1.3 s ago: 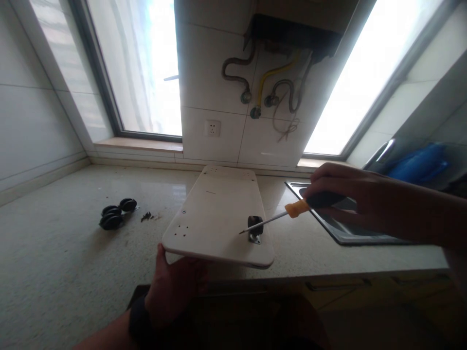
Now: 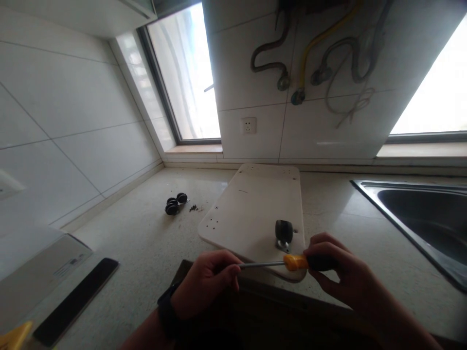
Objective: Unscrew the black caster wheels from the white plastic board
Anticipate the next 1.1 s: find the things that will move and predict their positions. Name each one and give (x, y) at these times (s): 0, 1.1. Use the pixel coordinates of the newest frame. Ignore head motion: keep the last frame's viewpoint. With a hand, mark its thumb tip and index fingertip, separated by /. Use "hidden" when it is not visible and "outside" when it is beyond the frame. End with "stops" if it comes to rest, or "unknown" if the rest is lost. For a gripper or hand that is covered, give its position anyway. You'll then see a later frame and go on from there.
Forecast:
screwdriver with orange and black handle: (292, 262) (329, 244)
left hand: (239, 267)/(243, 273) (193, 205)/(192, 205)
right hand: (313, 270)/(306, 256) (339, 260)/(336, 249)

